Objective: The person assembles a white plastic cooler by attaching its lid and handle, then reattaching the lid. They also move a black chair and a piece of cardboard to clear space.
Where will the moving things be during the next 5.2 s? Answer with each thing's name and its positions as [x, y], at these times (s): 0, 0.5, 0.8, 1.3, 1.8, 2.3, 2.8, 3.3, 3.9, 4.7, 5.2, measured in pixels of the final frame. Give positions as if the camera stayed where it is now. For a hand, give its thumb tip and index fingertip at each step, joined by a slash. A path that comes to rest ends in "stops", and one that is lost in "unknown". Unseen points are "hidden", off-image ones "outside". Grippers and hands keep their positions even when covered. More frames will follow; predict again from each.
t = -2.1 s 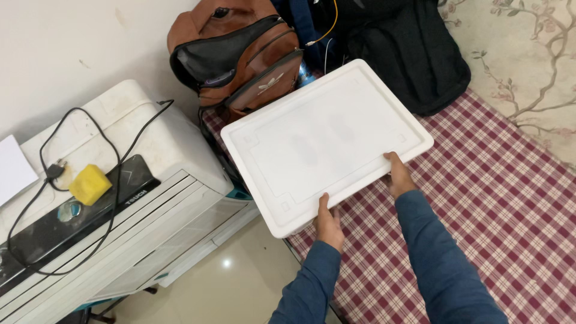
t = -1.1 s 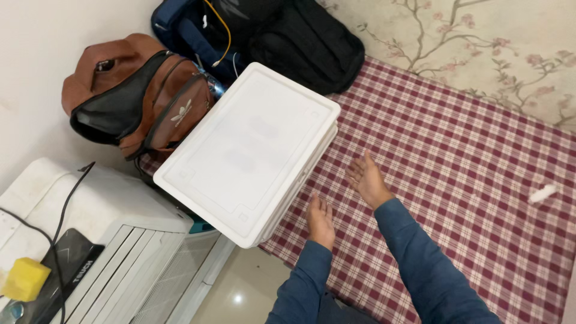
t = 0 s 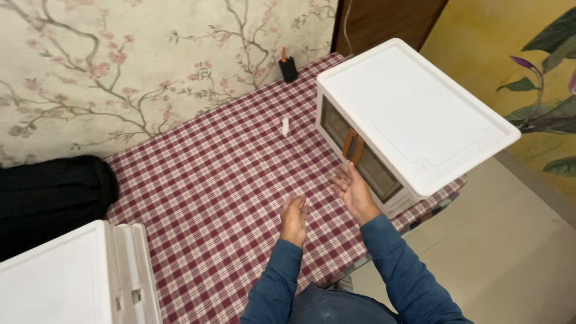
white plastic box body with brown door handles: [383, 151] [383, 151] [383, 151] [378, 154] [382, 153] hidden hidden hidden [273, 239] [265, 226] [266, 225]
white rectangular plastic lid: [416, 113] [416, 113] [416, 113] [424, 115] [425, 114] [394, 121] [342, 162] [289, 207] [269, 221] [258, 203] [253, 201]
left hand: [300, 196]/[299, 194] [372, 174]/[361, 170] [404, 156]/[388, 152] [404, 148]/[375, 145] [404, 151]/[392, 149] [391, 176]/[373, 170] [372, 226]/[367, 222] [340, 263]/[334, 258] [336, 252]/[329, 250] [313, 229]/[310, 235] [311, 229]/[309, 231]
right hand: [351, 163]/[339, 166] [445, 161]/[453, 157] [460, 164]/[489, 157] [460, 162]/[468, 161] [460, 163]/[475, 156] [453, 168]/[464, 155] [429, 198]/[432, 177] [382, 219]/[377, 197] [357, 196]/[354, 186] [344, 183]/[344, 175] [338, 182]/[340, 176]

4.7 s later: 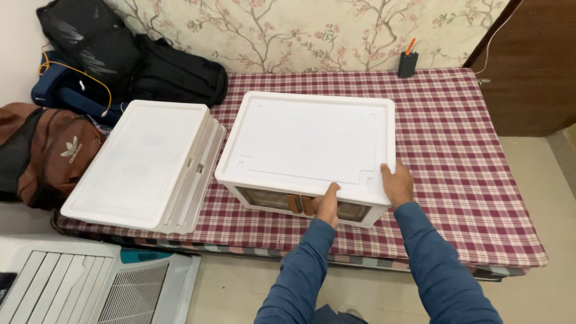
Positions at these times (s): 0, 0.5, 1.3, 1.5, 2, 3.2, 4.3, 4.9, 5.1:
white rectangular plastic lid: [309, 146] [306, 142] [302, 143] [302, 143] [308, 145] [308, 144] [311, 134] [301, 124] [307, 118]
left hand: [337, 187]/[333, 194] [336, 186]/[335, 191] [330, 199]/[328, 182] [332, 203]/[328, 187] [333, 196]/[333, 186] [325, 183]/[329, 185] [333, 180]/[327, 181] [324, 172]/[315, 168] [325, 171]/[316, 165]
right hand: [383, 164]/[388, 161] [379, 160]/[385, 160] [348, 187]/[354, 185] [341, 204]/[352, 190] [348, 200]/[357, 190] [348, 194]/[357, 183] [386, 154]/[387, 148] [380, 155]/[377, 150] [384, 157]/[382, 150]

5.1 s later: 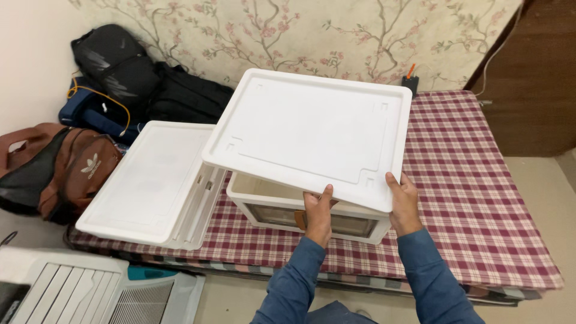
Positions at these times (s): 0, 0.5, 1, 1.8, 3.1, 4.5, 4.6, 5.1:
white rectangular plastic lid: [312, 136] [412, 134] [501, 181] [473, 204] [458, 193] stops
left hand: [330, 187]/[321, 181] [418, 197]/[403, 185] [440, 208]/[426, 194] [422, 203]/[412, 195] [336, 180]/[338, 168] [316, 205]/[319, 197] [304, 205]/[311, 196] [284, 197]/[285, 192]
right hand: [388, 174]/[386, 168] [484, 212]/[480, 206] [516, 247]/[519, 239] [478, 253]/[482, 247] [386, 180]/[391, 178] [311, 178]/[315, 183] [305, 181]/[308, 188] [284, 181]/[285, 186]

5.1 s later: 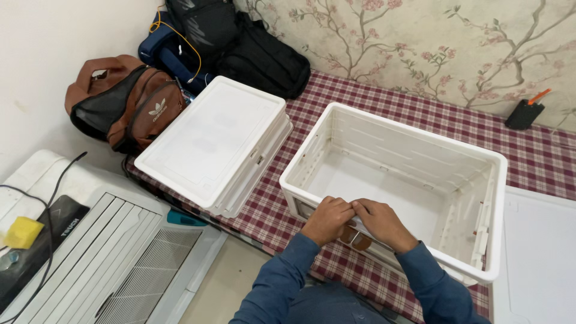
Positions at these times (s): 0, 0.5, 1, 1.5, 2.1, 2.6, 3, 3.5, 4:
white plastic box body with brown door handles: [396, 191] [396, 191] [396, 191] [386, 182] [377, 178] [385, 178] [387, 177] [393, 162] [393, 161]
left hand: [349, 220]/[352, 215] [349, 220]/[350, 216] [288, 191]/[278, 173] [272, 174]/[275, 171] [289, 165]/[287, 159] [295, 162]/[291, 146] [301, 154]/[295, 144] [315, 133]/[310, 127] [333, 114]/[330, 105]
right hand: [355, 203]/[352, 206] [351, 203]/[351, 206] [305, 202]/[309, 191] [275, 181]/[281, 175] [278, 190]/[280, 184] [287, 184]/[293, 179] [331, 142]/[335, 137] [336, 115]/[341, 101] [344, 111]/[346, 105]

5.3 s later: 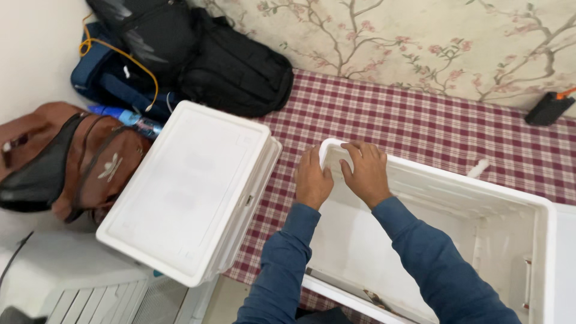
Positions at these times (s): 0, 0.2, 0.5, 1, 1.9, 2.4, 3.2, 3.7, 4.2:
white plastic storage box with closed lid and latch: [188, 193] [188, 193] [188, 193] [188, 193] [188, 193] [184, 168] [202, 157] [208, 155] [208, 155]
left hand: [327, 169]/[318, 146] [303, 181]/[284, 166] [229, 232]/[211, 222] [176, 283]/[164, 275] [167, 271]/[172, 263] [182, 262]/[173, 263] [184, 257]/[175, 261] [166, 291]/[162, 287] [167, 319]/[167, 304]
right hand: [341, 162]/[344, 144] [305, 173]/[308, 152] [234, 220]/[231, 196] [194, 270]/[184, 247] [172, 276]/[162, 262] [189, 235]/[212, 220] [192, 234]/[204, 225] [196, 250]/[212, 229] [194, 277]/[201, 261]

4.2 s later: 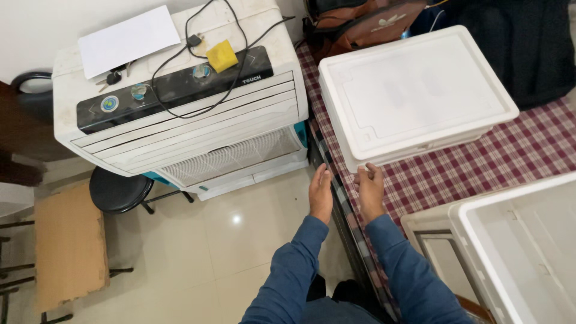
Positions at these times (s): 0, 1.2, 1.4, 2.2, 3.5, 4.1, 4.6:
left hand: [326, 172]/[325, 164] outside/[214, 298] outside/[159, 320] outside outside outside outside
right hand: [360, 167]/[366, 163] [275, 275]/[275, 261] [227, 286]/[229, 274] [100, 277]/[109, 271] [24, 245]/[40, 242] [46, 226]/[59, 226] [81, 213]/[90, 216]

